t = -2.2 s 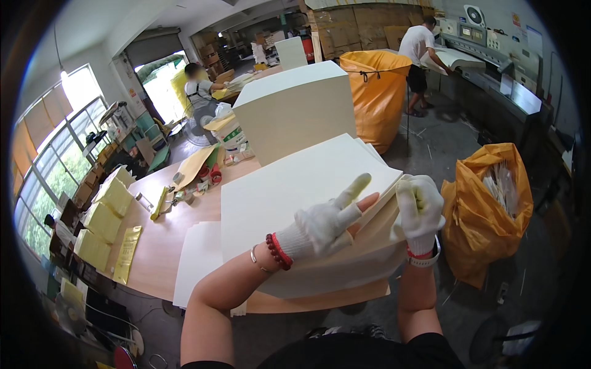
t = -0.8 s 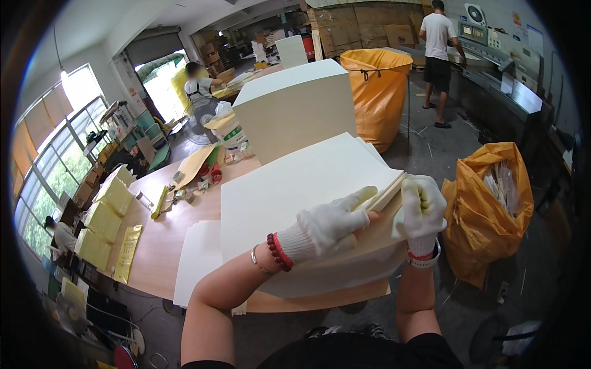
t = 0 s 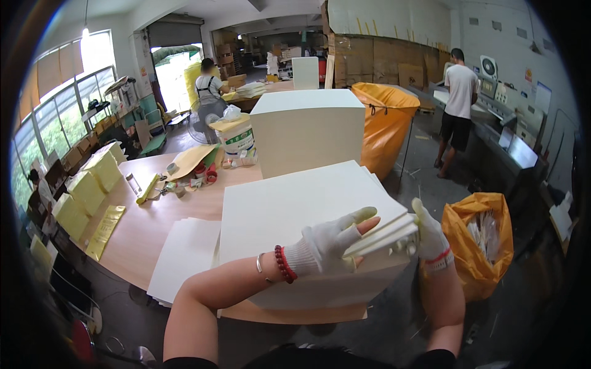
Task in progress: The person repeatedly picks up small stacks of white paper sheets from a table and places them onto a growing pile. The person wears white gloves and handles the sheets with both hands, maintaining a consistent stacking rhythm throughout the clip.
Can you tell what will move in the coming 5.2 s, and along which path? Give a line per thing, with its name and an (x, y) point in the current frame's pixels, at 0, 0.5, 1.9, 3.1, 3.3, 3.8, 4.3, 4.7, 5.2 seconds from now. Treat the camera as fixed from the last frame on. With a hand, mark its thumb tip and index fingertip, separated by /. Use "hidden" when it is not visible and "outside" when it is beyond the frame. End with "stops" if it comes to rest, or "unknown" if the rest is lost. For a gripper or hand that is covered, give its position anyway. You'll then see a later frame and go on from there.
small stack of white paper sheets: (305, 214) (313, 202) (182, 261) (198, 251) stops
left hand: (361, 258)/(378, 217) (301, 233)/(300, 195) (180, 289)/(178, 287) (347, 260)/(350, 254) (347, 258)/(347, 254) (349, 256)/(358, 236) (348, 259)/(366, 236) (353, 266)/(361, 243) (342, 259)/(362, 244)
right hand: (420, 198)/(395, 218) (396, 208)/(392, 199) (399, 197)/(394, 204) (388, 228)/(401, 237) (389, 222)/(392, 219) (398, 226)/(400, 219) (397, 223)/(400, 219) (397, 224)/(399, 216) (398, 223)/(401, 214)

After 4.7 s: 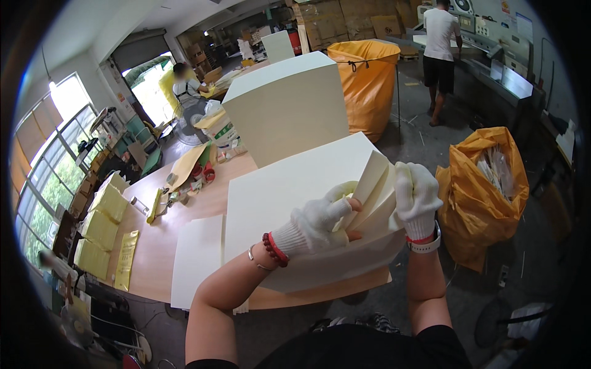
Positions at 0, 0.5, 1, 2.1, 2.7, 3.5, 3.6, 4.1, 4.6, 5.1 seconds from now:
left hand: (358, 234)/(361, 207) (345, 228)/(363, 208) (353, 237)/(360, 209) (344, 228)/(367, 207) (347, 226)/(371, 209) (354, 232)/(370, 207) (357, 232)/(369, 206) (349, 227)/(374, 209) (357, 230)/(362, 207) (359, 232)/(376, 205)

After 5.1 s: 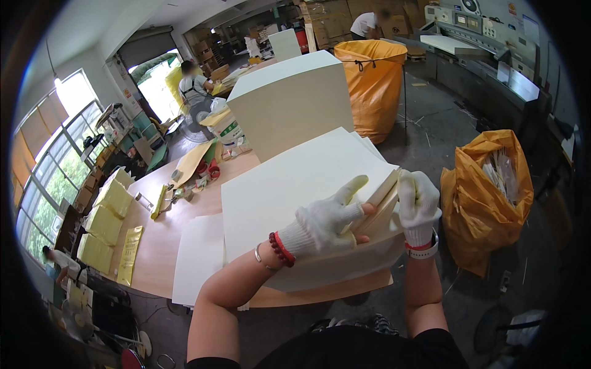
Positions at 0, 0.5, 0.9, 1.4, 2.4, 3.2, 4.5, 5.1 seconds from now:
small stack of white paper sheets: (302, 190) (302, 191) (302, 190) (302, 190) (302, 184) (238, 241) (196, 255) (196, 255)
small stack of white paper sheets: hidden hidden hidden hidden hidden (362, 178) (362, 178) (314, 195)
left hand: (360, 234)/(378, 208) (346, 232)/(373, 212) (356, 236)/(372, 210) (360, 236)/(371, 208) (339, 228)/(343, 196) (210, 292)/(208, 274) (257, 268)/(254, 249) (353, 235)/(351, 230)
right hand: (403, 179)/(403, 182) (400, 181)/(400, 180) (399, 184)/(403, 177) (403, 180)/(402, 184) (385, 168)/(381, 164) (395, 155)/(389, 163) (425, 205)/(424, 192) (384, 190)/(392, 185)

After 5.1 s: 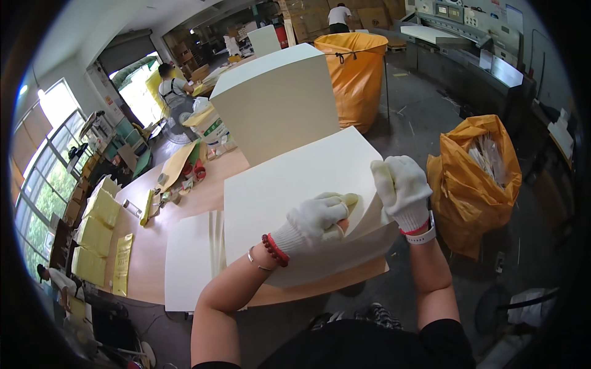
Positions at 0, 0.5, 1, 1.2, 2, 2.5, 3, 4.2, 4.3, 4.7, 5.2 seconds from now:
left hand: (346, 223)/(344, 219) (346, 218)/(349, 197) (348, 225)/(354, 200) (349, 229)/(355, 203) (350, 228)/(355, 205) (343, 221)/(358, 204) (350, 221)/(357, 197) (354, 223)/(362, 198) (351, 224)/(365, 197) (354, 227)/(360, 203) (345, 216)/(364, 202)
right hand: (374, 175)/(382, 170) (384, 174)/(386, 165) (388, 172)/(388, 168) (387, 170)/(387, 168) (387, 170)/(388, 167) (390, 174)/(392, 173) (392, 172)/(393, 171) (391, 170)/(391, 173) (391, 172)/(390, 171) (392, 175)/(391, 165) (388, 183)/(390, 170)

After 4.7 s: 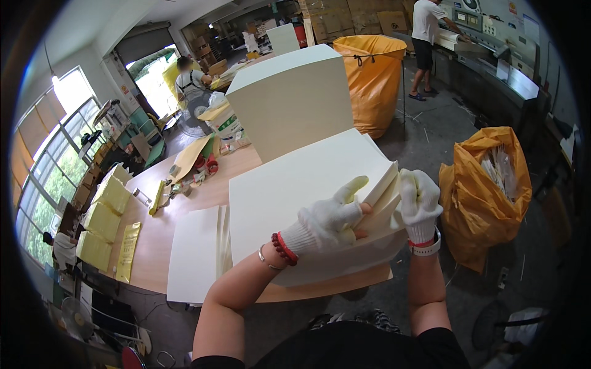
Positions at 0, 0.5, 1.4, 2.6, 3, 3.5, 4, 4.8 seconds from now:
small stack of white paper sheets: (307, 188) (304, 187) (305, 187) (306, 187) (305, 188) (309, 188) (313, 175) (229, 239)
left hand: (362, 233)/(369, 209) (354, 221)/(374, 209) (356, 228)/(373, 207) (351, 227)/(381, 210) (363, 236)/(377, 209) (365, 234)/(377, 191) (278, 206)/(267, 185) (202, 295)/(194, 280)
right hand: (404, 184)/(403, 174) (399, 191)/(402, 178) (401, 188)/(399, 176) (400, 186)/(400, 182) (400, 187)/(401, 184) (400, 151)/(388, 170) (393, 168)/(387, 158) (400, 152)/(394, 160)

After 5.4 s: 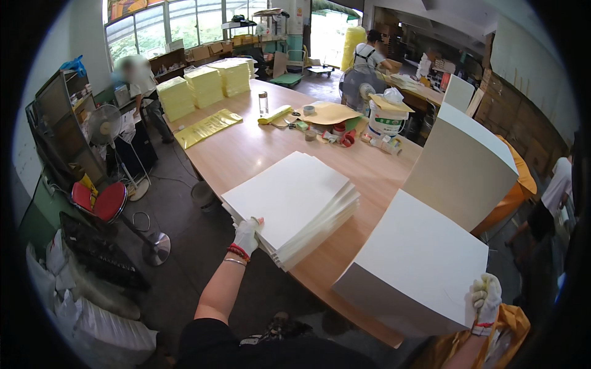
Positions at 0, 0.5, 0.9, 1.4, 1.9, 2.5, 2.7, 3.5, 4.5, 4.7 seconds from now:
small stack of white paper sheets: (420, 256) (420, 256) (421, 249) (423, 245) (424, 244) (424, 244) (423, 244) (423, 244) (422, 239) (421, 239)
left hand: (259, 218)/(258, 214) (356, 259)/(365, 233) (435, 298)/(439, 295) (443, 301)/(442, 293) (439, 303)/(457, 293) (440, 307)/(459, 295) (444, 306)/(462, 295) (439, 305)/(458, 294) (445, 296)/(462, 291) (439, 296)/(456, 296)
right hand: (494, 275)/(485, 276) (488, 322)/(489, 311) (473, 314)/(473, 318) (488, 289)/(487, 289) (489, 292)/(490, 289) (484, 294)/(493, 287) (483, 295)/(493, 286) (488, 294)/(493, 289) (491, 293)/(487, 300) (493, 293)/(489, 297)

